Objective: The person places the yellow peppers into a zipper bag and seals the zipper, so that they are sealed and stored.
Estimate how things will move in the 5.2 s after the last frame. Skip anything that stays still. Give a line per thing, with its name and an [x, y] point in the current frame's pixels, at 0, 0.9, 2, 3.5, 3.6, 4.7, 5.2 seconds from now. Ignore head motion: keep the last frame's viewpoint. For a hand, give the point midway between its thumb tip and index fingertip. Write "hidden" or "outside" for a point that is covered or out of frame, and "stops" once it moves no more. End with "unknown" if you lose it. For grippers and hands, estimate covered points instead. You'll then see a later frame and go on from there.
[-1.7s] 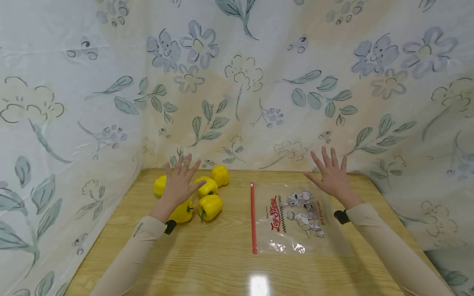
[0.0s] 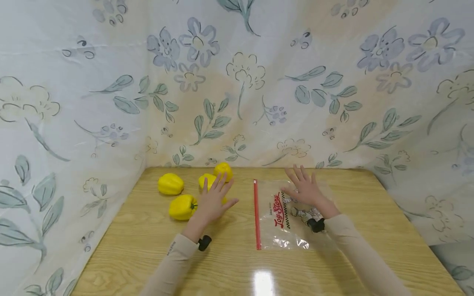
left hand: [237, 190] [255, 209] unknown
right hand: [287, 179] [273, 195] [261, 209] [260, 211] [261, 211] [260, 206] [260, 205]

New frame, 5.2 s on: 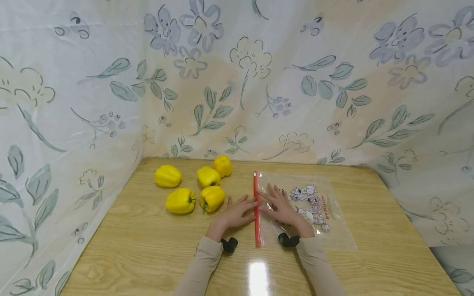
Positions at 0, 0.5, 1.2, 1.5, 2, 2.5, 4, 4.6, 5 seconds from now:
right hand: [261, 201] [260, 201] [261, 200] [261, 199] [263, 196] [267, 192] [270, 191] unknown

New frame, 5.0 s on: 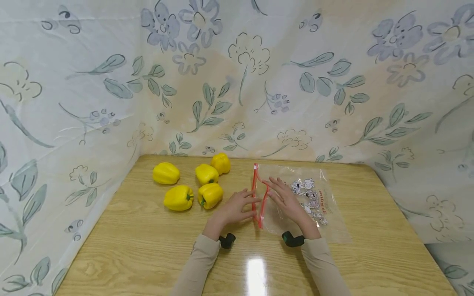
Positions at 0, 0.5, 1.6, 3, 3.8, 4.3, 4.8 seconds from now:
yellow bell pepper: [210, 196] [210, 196] [210, 196] [210, 196] [216, 197] [220, 198] [225, 200]
left hand: [260, 207] [261, 203] [238, 195] [213, 198] [216, 201] [220, 201] [225, 203]

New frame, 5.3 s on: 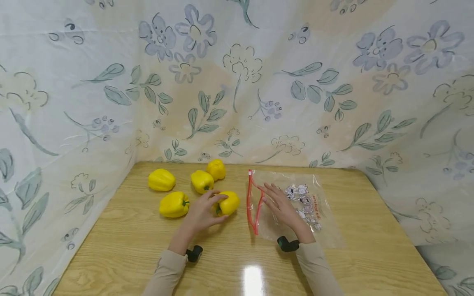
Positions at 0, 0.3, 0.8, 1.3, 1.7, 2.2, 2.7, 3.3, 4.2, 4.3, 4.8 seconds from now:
yellow bell pepper: [228, 203] [235, 204] [243, 204] [251, 207] [255, 210] [256, 212] [259, 212] [263, 214] stops
left hand: [229, 208] [235, 210] [244, 210] [251, 212] [255, 215] [257, 214] [257, 211] stops

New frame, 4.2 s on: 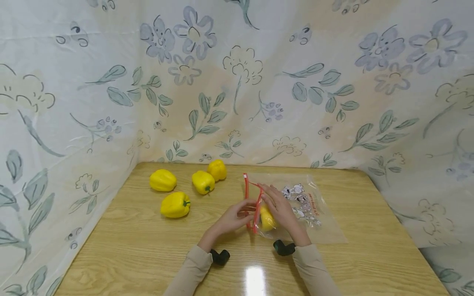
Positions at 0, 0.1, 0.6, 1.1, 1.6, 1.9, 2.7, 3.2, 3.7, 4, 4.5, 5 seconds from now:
left hand: [258, 211] [257, 212] [257, 210] [259, 204] [258, 205] [258, 205] [254, 208] [246, 212] [230, 211] [220, 209] [204, 207] [187, 206]
right hand: [263, 191] [263, 191] [262, 192] [261, 192] [256, 196] [255, 199] [255, 197] stops

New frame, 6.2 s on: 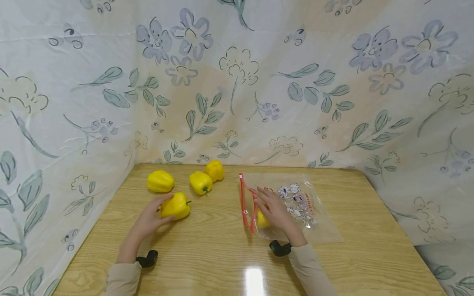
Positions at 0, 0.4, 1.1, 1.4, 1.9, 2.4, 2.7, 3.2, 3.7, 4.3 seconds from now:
yellow bell pepper: [176, 206] [184, 205] [200, 205] [205, 205] [213, 205] [220, 205] [223, 206] [229, 204] [235, 201] [240, 199]
left hand: [175, 207] [184, 206] [200, 205] [205, 205] [214, 205] [222, 205] [226, 205] [230, 204] [237, 202] [244, 198]

